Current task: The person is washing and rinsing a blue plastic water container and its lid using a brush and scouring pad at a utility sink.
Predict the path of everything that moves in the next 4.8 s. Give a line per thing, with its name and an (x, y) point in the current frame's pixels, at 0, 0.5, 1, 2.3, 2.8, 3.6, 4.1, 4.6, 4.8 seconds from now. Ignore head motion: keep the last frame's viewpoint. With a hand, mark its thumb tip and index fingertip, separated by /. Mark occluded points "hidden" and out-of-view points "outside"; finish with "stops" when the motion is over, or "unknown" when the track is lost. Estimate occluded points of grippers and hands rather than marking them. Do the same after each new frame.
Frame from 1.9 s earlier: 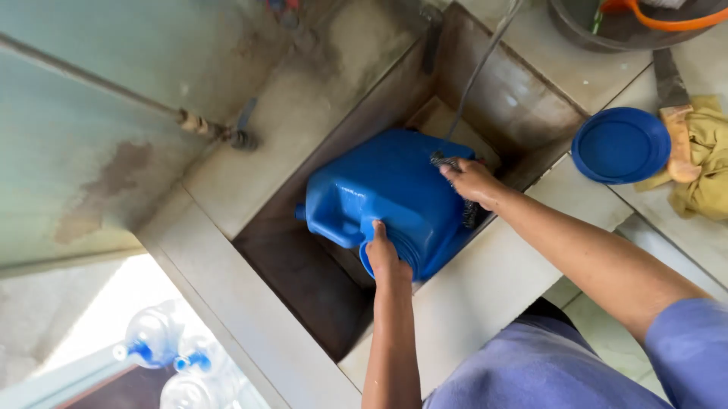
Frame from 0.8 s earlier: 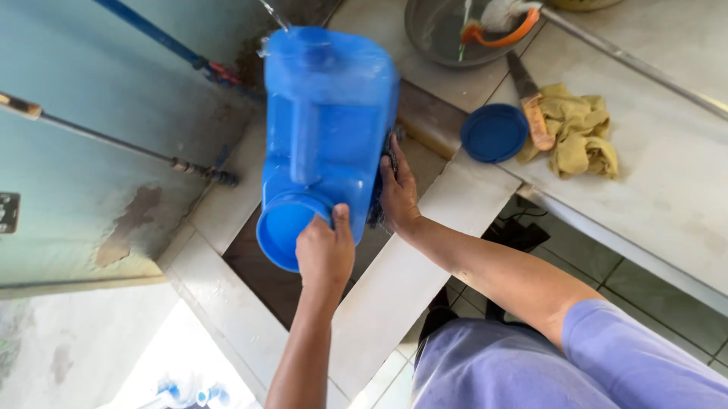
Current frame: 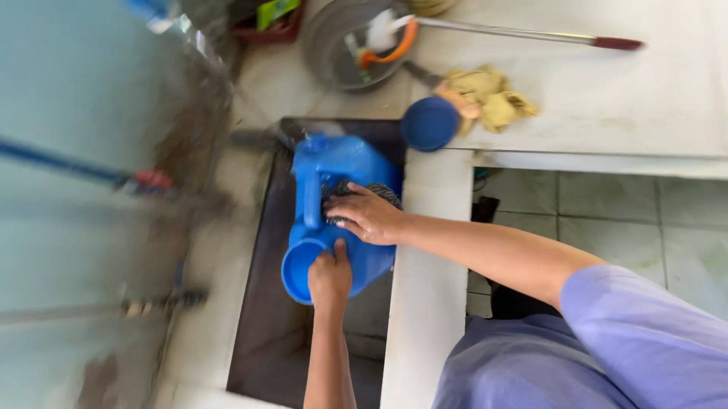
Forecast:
blue plastic water container: (339, 210) (334, 205) (340, 195) (338, 222) (339, 219) (336, 228) (379, 219) (380, 211) (387, 223)
steel wool scouring pad: (355, 199) (358, 209) (353, 211) (343, 57) (337, 58) (312, 179) (322, 233) (316, 281) (323, 236)
left hand: (340, 240)/(339, 260) (330, 218)/(345, 235) (320, 230)/(330, 244) (318, 239)/(278, 220) (314, 225)/(291, 217) (305, 268)/(320, 282) (326, 277)/(336, 281) (339, 284)/(349, 290) (338, 291)/(350, 290)
right hand: (340, 227)/(328, 215) (346, 238)/(335, 220) (347, 240)/(330, 221) (343, 65)/(327, 44) (338, 63)/(332, 54) (313, 207)/(318, 185) (319, 236)/(324, 224) (319, 275)/(324, 265) (327, 233)/(331, 226)

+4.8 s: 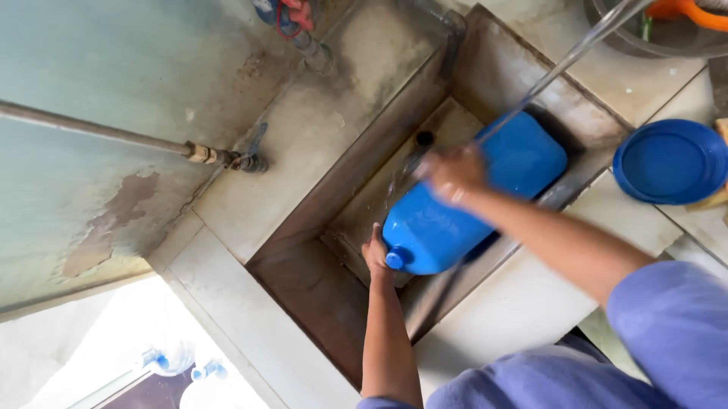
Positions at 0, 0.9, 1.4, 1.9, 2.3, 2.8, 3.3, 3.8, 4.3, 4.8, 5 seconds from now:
blue plastic water container: (475, 193) (446, 172) (442, 186) (453, 171) (452, 169) (444, 176) (432, 179) (438, 175) (433, 168) (454, 182) (449, 182)
steel wool scouring pad: (412, 170) (416, 123) (480, 96) outside outside (442, 95) (427, 140) (436, 178) (466, 177) (414, 170) (406, 134)
left hand: (379, 220)/(389, 225) (364, 224)/(387, 230) (427, 170)/(395, 145) (415, 164)/(395, 151) (396, 151)/(396, 140) (388, 172)/(387, 165) (385, 168)/(376, 163) (389, 153)/(380, 148) (378, 138)/(375, 140) (356, 146)/(378, 125) (361, 143)/(376, 127)
right hand: (419, 172)/(428, 166) (405, 166)/(423, 131) (483, 105)/(498, 66) (565, 5)/outside outside (425, 136)/(438, 104) (425, 169)/(435, 138) (441, 196)/(454, 162) (456, 199)/(471, 165) (417, 209)/(410, 186) (405, 151)/(411, 128)

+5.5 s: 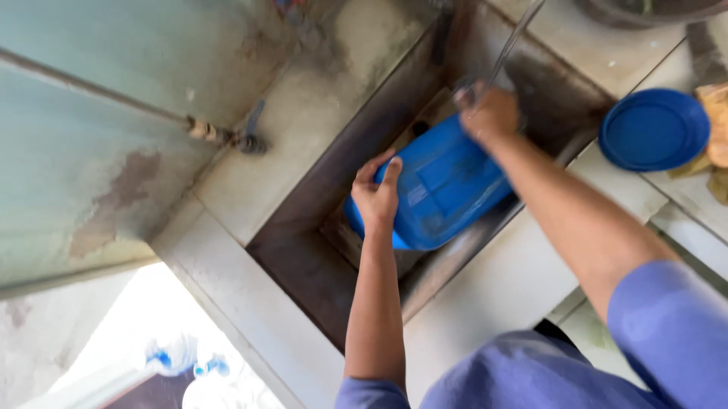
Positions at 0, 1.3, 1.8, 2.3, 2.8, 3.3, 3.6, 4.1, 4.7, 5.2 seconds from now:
blue plastic water container: (438, 184) (415, 173) (456, 167) (472, 178) (472, 179) (462, 169) (442, 196) (438, 172) (466, 164) (441, 166)
steel wool scouring pad: (469, 93) (473, 126) (452, 145) (545, 99) (496, 89) (521, 42) (493, 81) (462, 96) (582, 64) outside
left hand: (396, 165)/(391, 157) (355, 178)/(355, 177) (398, 150)/(396, 154) (378, 198)/(384, 212) (380, 231)/(392, 233) (359, 239)/(375, 249) (342, 264)/(355, 266) (412, 136)/(402, 144) (484, 95)/(486, 119) (452, 111)/(425, 133)
right hand: (449, 107)/(467, 105) (460, 145)/(479, 118) (437, 170)/(445, 141) (526, 112)/(545, 99) (463, 139)/(511, 78) (476, 97)/(525, 26) (467, 102)/(509, 73) (458, 108)/(459, 101) (589, 22)/outside outside

